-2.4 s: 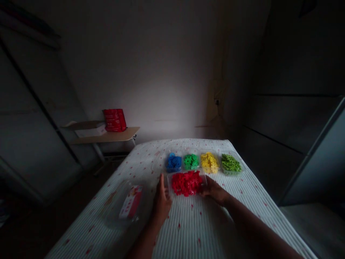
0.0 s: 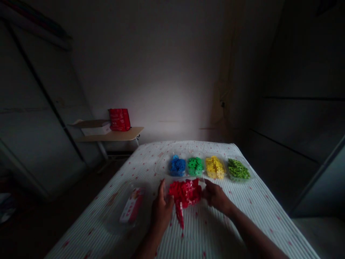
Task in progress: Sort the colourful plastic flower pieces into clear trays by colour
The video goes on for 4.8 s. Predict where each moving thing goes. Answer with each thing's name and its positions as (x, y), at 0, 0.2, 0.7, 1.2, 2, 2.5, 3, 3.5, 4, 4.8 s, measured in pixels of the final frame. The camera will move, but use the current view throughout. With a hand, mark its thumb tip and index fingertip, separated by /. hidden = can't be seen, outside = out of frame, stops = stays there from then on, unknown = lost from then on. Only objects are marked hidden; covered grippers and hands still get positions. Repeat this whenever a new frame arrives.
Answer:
clear tray of red pieces: (185, 194) (191, 197) (189, 199) (189, 199) (189, 200) (190, 211) stops
plain clear plastic lid: (127, 205) (127, 205) (127, 205) (127, 205) (127, 205) (127, 205) (129, 209) (130, 207) (140, 197) (187, 208)
red plastic grid piece: hidden (162, 258) (162, 258) outside hidden hidden hidden hidden hidden hidden
left hand: (172, 197)/(166, 182) (175, 200)/(166, 184) (168, 220)/(167, 213) outside/(175, 254) (172, 196)/(176, 186) (170, 219)/(174, 209) (136, 228)/(132, 208) (134, 222)/(129, 204) (142, 221)/(137, 198) (195, 238)/(185, 208)
right hand: (203, 193)/(199, 182) (205, 188)/(200, 189) (211, 188)/(214, 196) (188, 239)/(181, 239) (204, 190)/(196, 183) (202, 191)/(197, 185) (205, 188)/(203, 184) (206, 190)/(203, 187) (208, 186)/(205, 184) (198, 189)/(196, 184)

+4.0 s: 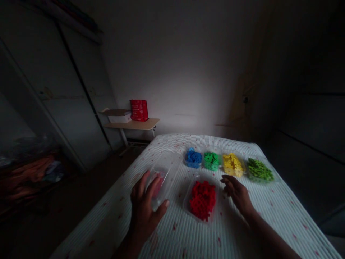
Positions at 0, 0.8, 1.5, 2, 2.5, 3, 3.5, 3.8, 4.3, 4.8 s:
clear tray of red pieces: (202, 200) (202, 200) (202, 201) (202, 201) (202, 200) (230, 214) (308, 255) (303, 252) (307, 249) (307, 249)
clear tray of blue pieces: (194, 158) (194, 158) (194, 158) (194, 158) (194, 158) (194, 158) (194, 158) (194, 158) (194, 158) (191, 193)
plain clear plastic lid: (163, 178) (204, 195) (203, 197) (202, 198) (203, 197) (233, 212) (314, 254) (310, 252) (310, 247) (310, 247)
left hand: (164, 198)/(160, 179) (210, 222)/(202, 195) (196, 179)/(198, 182) (196, 180)/(197, 182) (196, 180)/(197, 181) (221, 207)/(222, 196) (294, 238)/(283, 217) (270, 220)/(261, 204) (203, 162)/(199, 157) (189, 216)/(194, 215)
right hand: (226, 179)/(222, 178) (215, 181)/(212, 177) (216, 177)/(213, 184) (213, 178)/(212, 184) (216, 176)/(214, 181) (239, 199)/(238, 198) (317, 231)/(306, 228) (322, 229)/(311, 225) (238, 232)/(231, 217) (219, 214)/(215, 208)

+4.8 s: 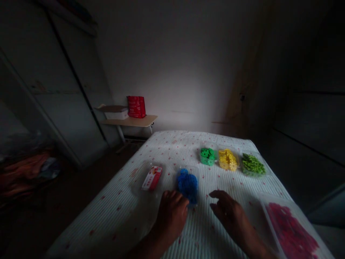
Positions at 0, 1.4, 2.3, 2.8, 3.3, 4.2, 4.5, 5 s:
clear tray of blue pieces: (187, 186) (188, 194) (188, 195) (188, 195) (189, 195) (187, 194) (190, 196) (190, 196)
clear lid with red and white label: (151, 178) (173, 177) (187, 189) (188, 188) (188, 188) (187, 188) (190, 190) (190, 190)
left hand: (185, 207)/(189, 206) (177, 193)/(172, 174) (177, 172)/(177, 169) (179, 173)/(180, 177) (179, 174)/(180, 175) (180, 182)/(181, 177) (181, 183)/(180, 179) (180, 181)/(179, 180)
right hand: (212, 204)/(209, 199) (211, 195)/(208, 190) (199, 173)/(196, 172) (198, 173)/(195, 174) (197, 173)/(195, 174) (205, 172)/(205, 167) (209, 182)/(207, 178) (203, 188)/(200, 193)

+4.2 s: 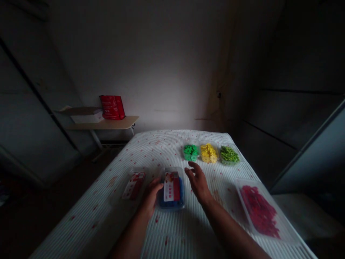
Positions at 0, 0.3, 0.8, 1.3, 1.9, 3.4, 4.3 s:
clear tray of blue pieces: (172, 194) (175, 194) (175, 195) (176, 195) (190, 196) (223, 204) (225, 206)
clear lid with red and white label: (172, 187) (175, 188) (175, 189) (175, 189) (190, 190) (223, 199) (225, 200)
left hand: (164, 183)/(166, 177) (165, 183)/(164, 179) (164, 181)/(163, 181) (164, 182)/(163, 179) (179, 188)/(177, 180) (209, 196)/(205, 200) (209, 198)/(207, 200)
right hand: (187, 168)/(188, 164) (191, 178)/(190, 174) (187, 185)/(185, 190) (187, 184)/(184, 184) (209, 191)/(207, 178) (204, 175)/(208, 177) (205, 179)/(212, 179)

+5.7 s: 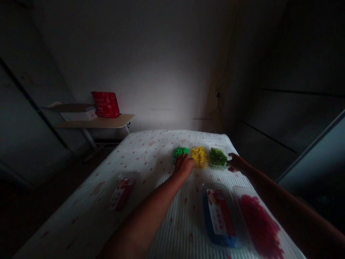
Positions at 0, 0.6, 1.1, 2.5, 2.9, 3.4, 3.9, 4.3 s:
clear tray of red pieces: (260, 225) (260, 225) (260, 227) (231, 157) stops
clear tray of blue pieces: (220, 218) (220, 218) (222, 218) (211, 156) stops
clear tray of green flower pieces: (181, 154) (146, 159) (145, 161) (145, 161) (144, 161) (138, 160) (162, 208) (172, 222)
clear tray of yellow pieces: (199, 157) (165, 161) stops
clear tray of lime green pieces: (218, 158) (183, 160) stops
plain clear plastic lid: (262, 222) (262, 222) (262, 224) (232, 154) stops
clear lid with red and white label: (220, 212) (220, 212) (221, 212) (211, 153) stops
left hand: (193, 163)/(192, 164) (155, 170)/(156, 169) outside/(215, 214) (200, 182)/(203, 179) (141, 172)/(143, 166) (134, 168)/(135, 172) (154, 231)/(153, 242) (150, 248)/(156, 221)
right hand: (225, 163)/(228, 156) (189, 165)/(192, 157) (259, 200)/(250, 178) (225, 178)/(219, 170) (177, 192)/(170, 188) (169, 189)/(165, 191) (195, 202)/(190, 198) (202, 206)/(197, 202)

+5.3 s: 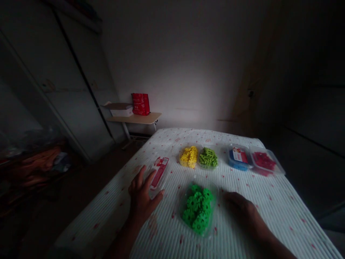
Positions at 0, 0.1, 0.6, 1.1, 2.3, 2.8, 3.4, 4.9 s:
clear tray of green flower pieces: (198, 209) (198, 209) (198, 209) (198, 209) (198, 211) (198, 211) (198, 210) (215, 210)
clear lid with red and white label: (157, 174) (168, 175) (199, 203) (199, 204) (197, 203) (198, 202) (198, 202) (218, 204)
left hand: (160, 189)/(156, 173) (168, 197)/(165, 176) (199, 235)/(196, 202) (200, 233)/(197, 199) (192, 176)/(194, 177) (194, 177)/(194, 178) (196, 178)/(193, 177) (204, 213)/(206, 194)
right hand: (229, 202)/(223, 200) (229, 201)/(223, 200) (229, 201)/(223, 201) (226, 194)/(220, 191) (211, 185)/(210, 181) (214, 185)/(212, 186) (214, 184)/(216, 189) (234, 210)/(238, 218)

